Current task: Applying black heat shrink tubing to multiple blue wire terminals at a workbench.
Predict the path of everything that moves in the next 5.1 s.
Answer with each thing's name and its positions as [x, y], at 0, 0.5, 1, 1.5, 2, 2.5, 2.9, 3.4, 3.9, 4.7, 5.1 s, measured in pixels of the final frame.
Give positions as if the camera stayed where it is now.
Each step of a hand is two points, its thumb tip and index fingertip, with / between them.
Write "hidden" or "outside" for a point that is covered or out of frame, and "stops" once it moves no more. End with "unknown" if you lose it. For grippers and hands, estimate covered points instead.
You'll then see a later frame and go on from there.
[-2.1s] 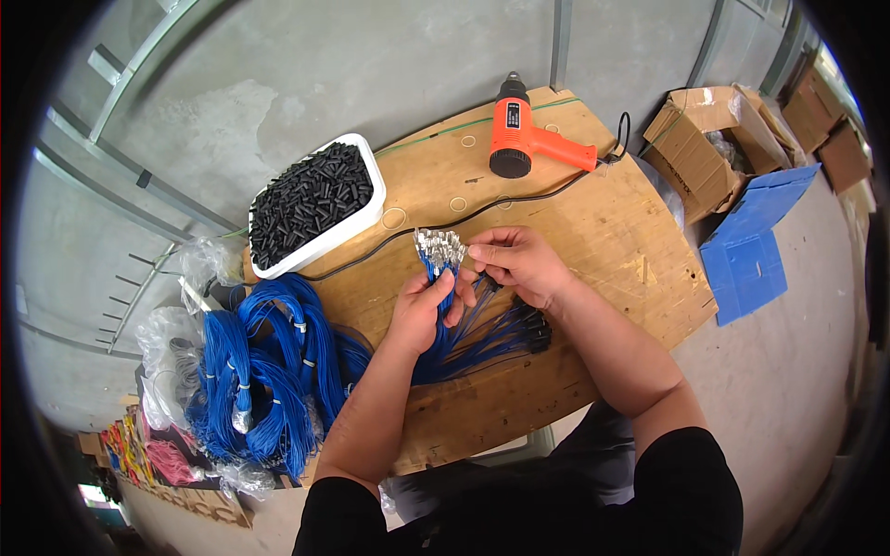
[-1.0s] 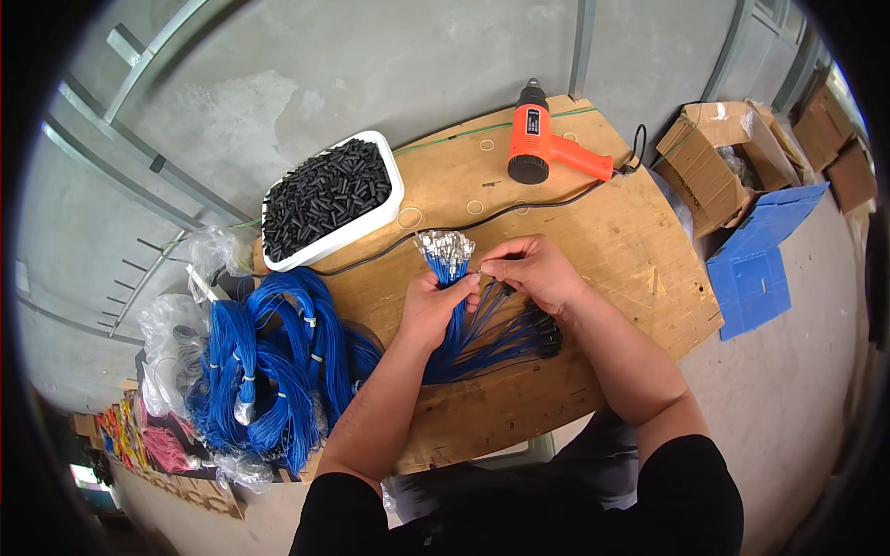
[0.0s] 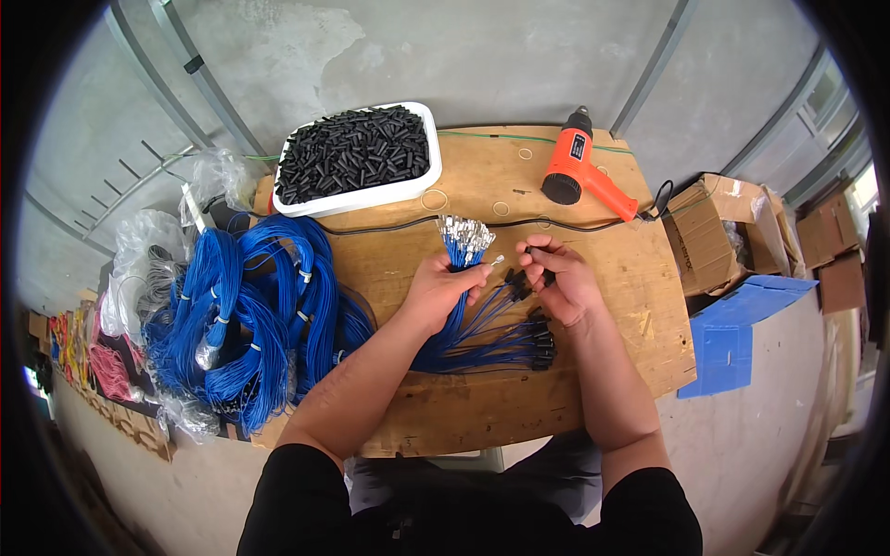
bundle of blue wires with metal terminals: [464, 254] [465, 252] [469, 255] [471, 256] [469, 256] [470, 259] [472, 259] [473, 260] [478, 267] [464, 263] [460, 261]
black heat shrink tube: [530, 250] [512, 259] [512, 260] [510, 263] [516, 263] [508, 269] [507, 272] [521, 276] hidden hidden hidden
left hand: [488, 268]/[484, 269] [487, 269]/[483, 267] [491, 275]/[487, 271] [492, 278]/[490, 274] [492, 278]/[490, 274] [492, 279]/[490, 277] [493, 278]/[492, 278] [492, 280]/[495, 272] [497, 292]/[502, 285] [478, 278]/[490, 281] [484, 278]/[482, 273]
right hand: [536, 246]/[531, 238] [522, 261]/[521, 252] [517, 260]/[516, 250] [516, 261]/[515, 255] [530, 250]/[521, 255] [522, 257]/[515, 262] [523, 261]/[514, 263] [528, 252]/[526, 248] [507, 262]/[502, 261] [502, 267]/[497, 265] [506, 271]/[505, 270]

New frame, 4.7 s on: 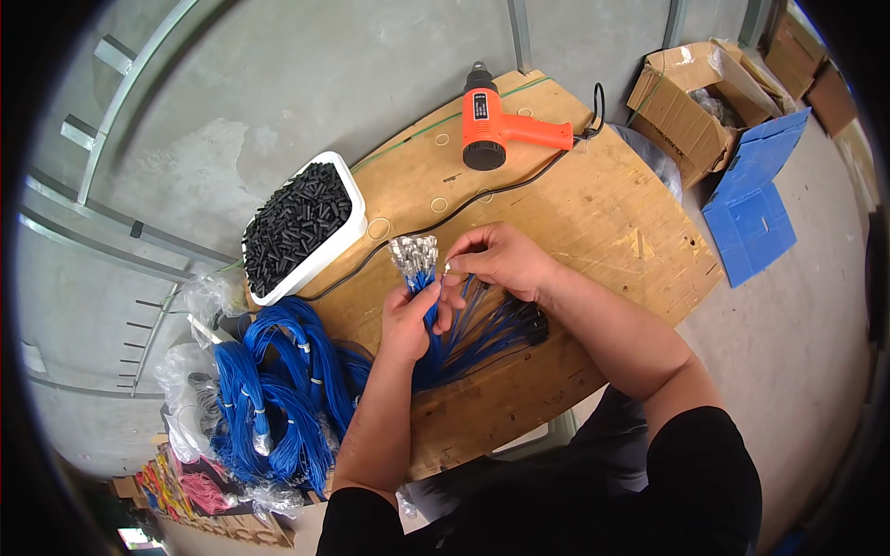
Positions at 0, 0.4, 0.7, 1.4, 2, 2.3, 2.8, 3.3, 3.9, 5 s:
black heat shrink tube: hidden hidden [488, 227] [472, 241] [457, 254] [459, 253] [461, 256] [464, 259] hidden hidden
left hand: [436, 284]/[453, 280] [446, 280]/[445, 275] [446, 276]/[444, 276] [445, 272]/[445, 274] [442, 272]/[440, 276] [445, 274]/[443, 276] [448, 277]/[448, 274] [452, 277]/[451, 276] [459, 281]/[458, 278] [451, 277]/[451, 273]
right hand: [453, 264]/[450, 264] [459, 265]/[459, 264] [487, 221]/[479, 220] [490, 210]/[476, 219] [464, 252]/[461, 246] [467, 252]/[459, 244] [467, 252]/[459, 246] [469, 240]/[471, 246] [472, 235]/[477, 237] [462, 253]/[463, 259]

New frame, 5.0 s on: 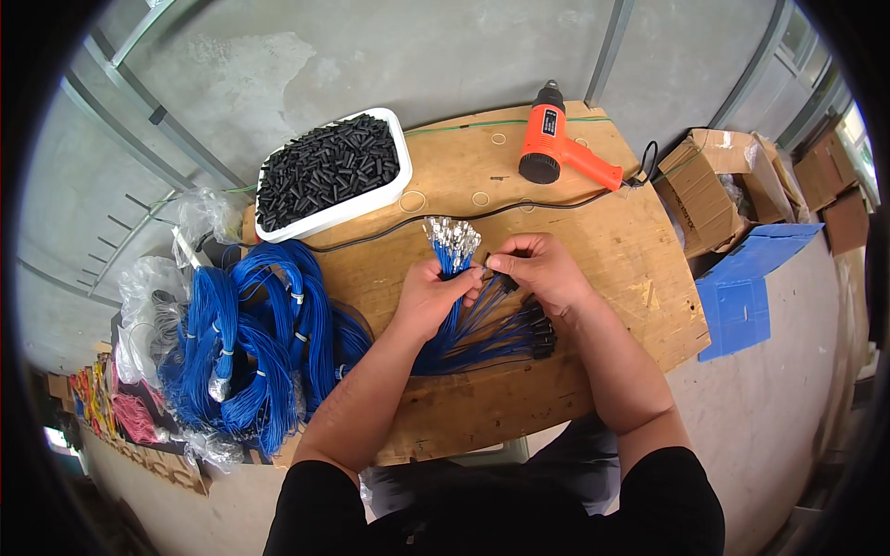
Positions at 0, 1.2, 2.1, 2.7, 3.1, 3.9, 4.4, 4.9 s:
right hand: [499, 252]/[498, 258] [514, 239]/[505, 231] [502, 248]/[498, 239] [500, 246]/[501, 247] [508, 239]/[506, 243] [506, 244]/[501, 251] [509, 236]/[509, 238] [504, 245]/[501, 243]

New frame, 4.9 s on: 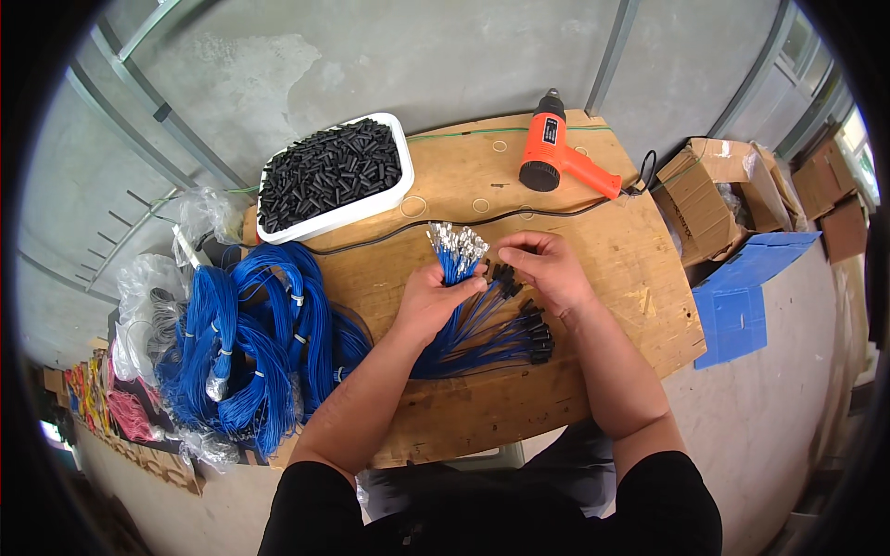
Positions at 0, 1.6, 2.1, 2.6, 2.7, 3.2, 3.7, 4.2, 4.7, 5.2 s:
black heat shrink tube: hidden [505, 249] [496, 257] [495, 259] [495, 261] [499, 258] [497, 263] [495, 265] [496, 267] hidden

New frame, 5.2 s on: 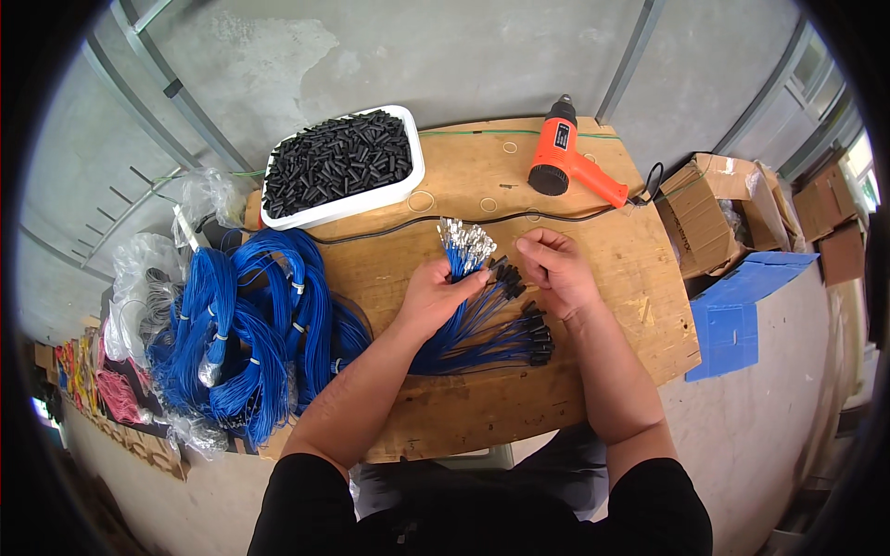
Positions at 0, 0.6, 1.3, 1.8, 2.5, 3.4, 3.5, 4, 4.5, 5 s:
black heat shrink tube: hidden hidden hidden hidden hidden hidden hidden [522, 243] [501, 259] [499, 261]
right hand: [521, 245]/[518, 247] [504, 261]/[504, 257] [514, 272]/[513, 264] [498, 278]/[492, 271] [506, 282]/[512, 281] [539, 233]/[529, 227] [539, 231]/[528, 225] [527, 246]/[513, 235] [510, 263]/[507, 253] [508, 264]/[504, 252]

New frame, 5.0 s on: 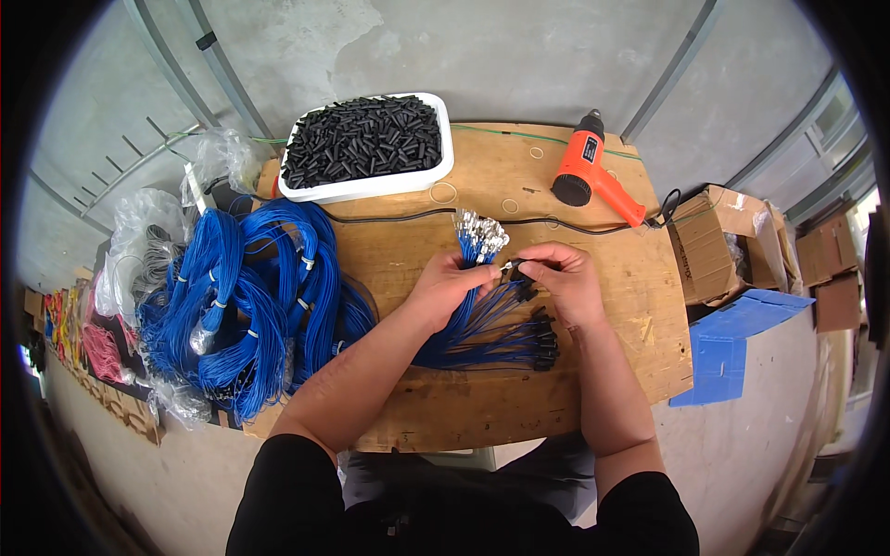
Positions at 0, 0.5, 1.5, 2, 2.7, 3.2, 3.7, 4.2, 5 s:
bundle of blue wires with metal terminals: [477, 253] [481, 254] [487, 259] [488, 260] [497, 270] [488, 262] [486, 256] [482, 253] [474, 251]
black heat shrink tube: hidden hidden hidden hidden hidden hidden hidden [559, 258] [522, 257]
left hand: [497, 270]/[495, 273] [499, 274]/[496, 272] [503, 282]/[499, 285] [505, 285]/[502, 286] [509, 293]/[505, 287] [501, 283]/[504, 279] [505, 276]/[505, 271] [502, 273]/[500, 270] [496, 265]/[490, 267]
right hand: [525, 266]/[522, 254] [523, 267]/[519, 257] [534, 261]/[525, 264] [533, 264]/[525, 266] [547, 253]/[544, 255] [534, 261]/[531, 248] [526, 260]/[530, 252] [565, 244]/[559, 237] [534, 256]/[526, 248]

